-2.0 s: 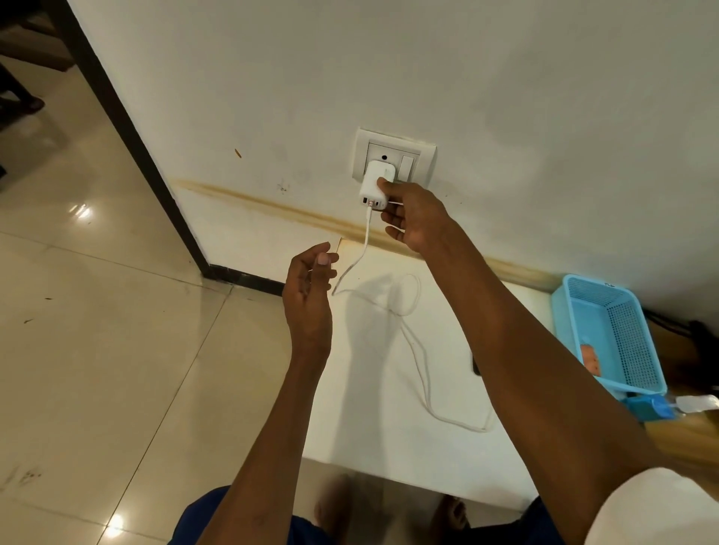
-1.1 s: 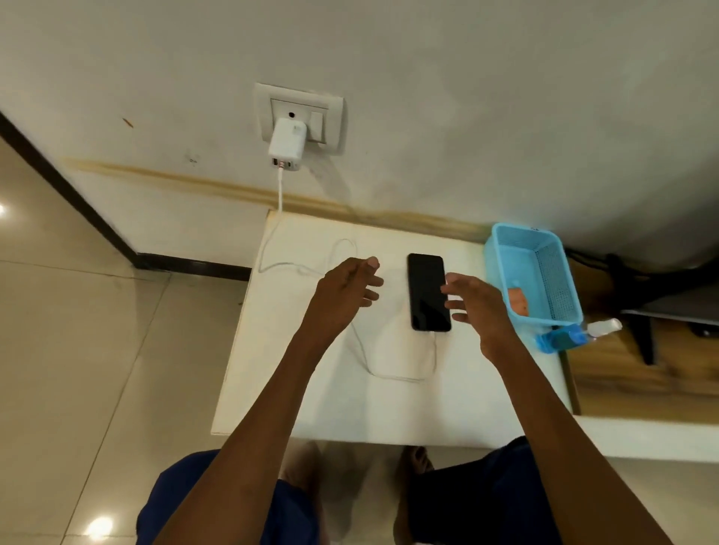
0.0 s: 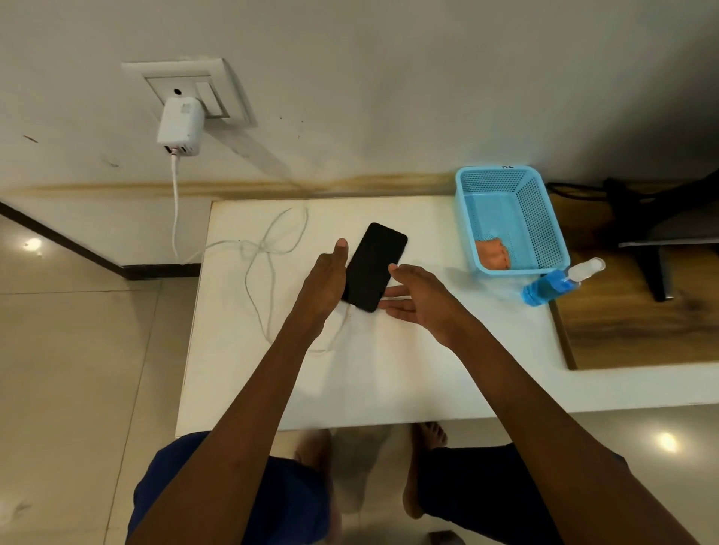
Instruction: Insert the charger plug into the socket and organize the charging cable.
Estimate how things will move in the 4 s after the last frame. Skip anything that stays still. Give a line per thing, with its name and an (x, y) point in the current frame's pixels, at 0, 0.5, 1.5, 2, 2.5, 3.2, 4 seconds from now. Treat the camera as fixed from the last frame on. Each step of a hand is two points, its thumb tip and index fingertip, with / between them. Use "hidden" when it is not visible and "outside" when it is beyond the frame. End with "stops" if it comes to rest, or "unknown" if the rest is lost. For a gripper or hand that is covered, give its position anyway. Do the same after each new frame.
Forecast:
black smartphone: (374, 266) (325, 265) (320, 272) (314, 273) (313, 263) stops
white charging cable: (261, 247) (261, 247) (261, 247) (261, 247) (261, 247) (210, 201) (250, 214)
left hand: (339, 238)/(344, 257) (280, 244)/(292, 256) (287, 301)/(268, 257) (272, 296)/(260, 254) (270, 285)/(258, 244) (224, 263)/(187, 250) (230, 266)/(219, 247)
right hand: (390, 266)/(393, 269) (332, 272)/(348, 264) (361, 274)/(365, 244) (358, 291)/(360, 249) (354, 283)/(356, 239) (254, 245)/(248, 225) (310, 241)/(313, 230)

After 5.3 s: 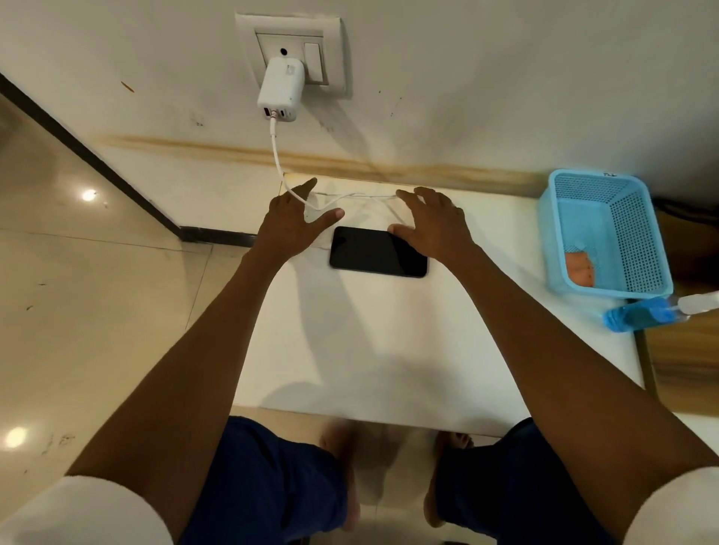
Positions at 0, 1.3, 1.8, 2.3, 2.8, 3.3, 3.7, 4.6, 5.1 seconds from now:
white charging cable: (357, 196) (377, 209) (377, 208) (378, 207) (377, 205) (376, 202) (378, 202) (366, 204) (374, 205)
left hand: (341, 211)/(311, 183) (309, 182)/(313, 179) (309, 183)/(316, 179) (303, 174)/(310, 183) (301, 180)/(304, 189) (302, 182)/(305, 190) (305, 186)/(310, 190) (304, 189)/(307, 192) (298, 190)/(299, 192)
right hand: (393, 227)/(404, 191) (451, 221)/(439, 221) (439, 226)/(440, 212) (429, 221)/(442, 212) (438, 218)/(437, 216) (443, 209)/(443, 211) (442, 223)/(437, 207) (428, 208)/(432, 211) (438, 212)/(443, 199)

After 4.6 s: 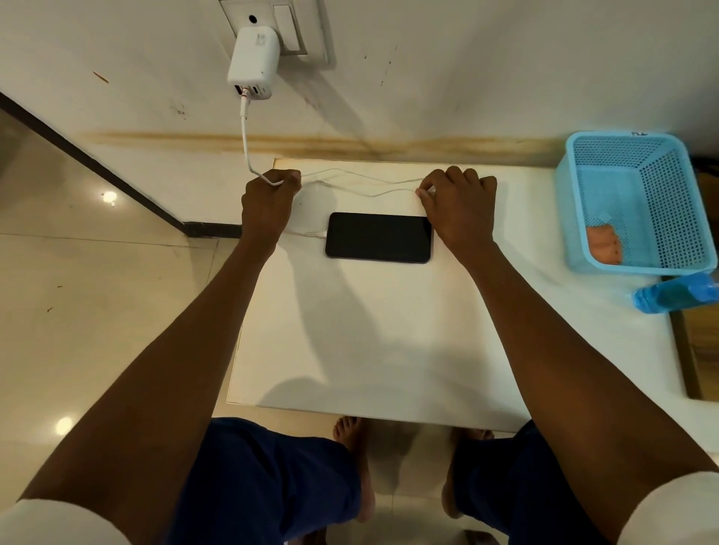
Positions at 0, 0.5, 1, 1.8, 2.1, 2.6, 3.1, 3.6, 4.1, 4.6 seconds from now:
white charging cable: (359, 185) (368, 187) (366, 184) (402, 186) (412, 187) (383, 185) (381, 182) (375, 180) (375, 179) (394, 190)
left hand: (293, 174)/(297, 177) (287, 175)/(290, 178) (292, 176)/(290, 183) (390, 201)/(390, 172) (396, 204)/(395, 181) (415, 207)/(412, 181) (420, 209)/(422, 181) (424, 202)/(421, 180) (426, 198)/(420, 182) (456, 187)/(458, 186)
right hand: (429, 186)/(435, 189) (441, 190)/(447, 175) (442, 187)/(451, 185) (443, 186)/(448, 187) (442, 188)/(447, 187) (462, 197)/(464, 189) (472, 205)/(484, 181) (470, 196)/(475, 191) (479, 198)/(478, 189) (479, 198)/(483, 192)

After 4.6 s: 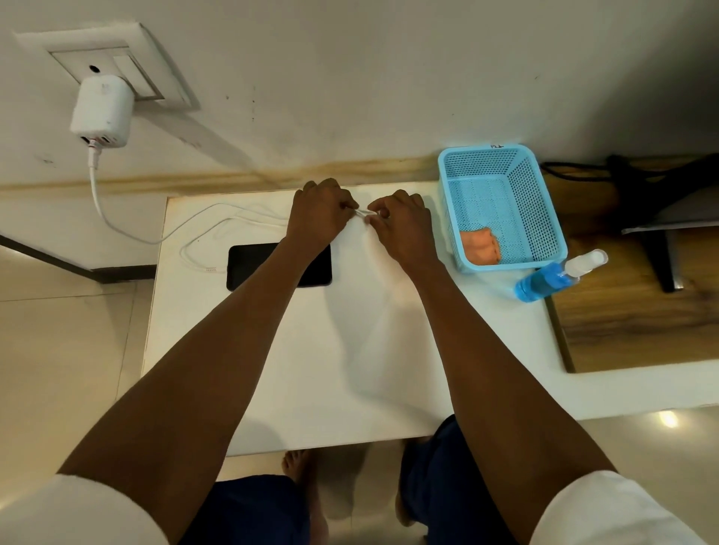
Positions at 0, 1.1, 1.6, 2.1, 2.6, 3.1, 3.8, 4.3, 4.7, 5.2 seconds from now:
black smartphone: (270, 264) (270, 264) (270, 264) (262, 271) (264, 266) (248, 256) (260, 250) (265, 249) stops
white charging cable: (281, 219) (285, 214) (266, 213) (239, 199) stops
left hand: (348, 208)/(352, 206) (257, 250)/(248, 222) (237, 247)/(218, 224) (206, 287)/(171, 259) (212, 291)/(176, 262) (211, 287)/(178, 260) (218, 285)/(187, 255) (222, 286)/(191, 255) (245, 277)/(221, 246) (350, 278)/(332, 238)
right hand: (371, 216)/(375, 210) (326, 231)/(341, 197) (304, 243)/(317, 210) (287, 270)/(300, 227) (299, 285)/(312, 233) (280, 273)/(297, 223) (288, 267)/(305, 219) (294, 267)/(310, 216) (318, 256)/(330, 217) (398, 310)/(395, 298)

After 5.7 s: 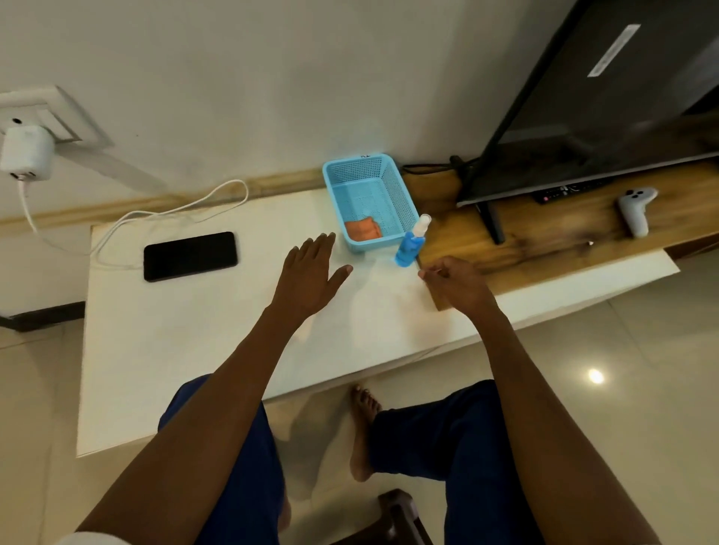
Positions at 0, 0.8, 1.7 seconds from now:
blue spray bottle: (412, 242) (413, 234) (385, 164)
left hand: (346, 266)/(327, 236) (359, 242)/(337, 220) (361, 240)/(336, 214)
right hand: (420, 270)/(426, 273) (407, 229)/(420, 230) (385, 160)/(392, 156)

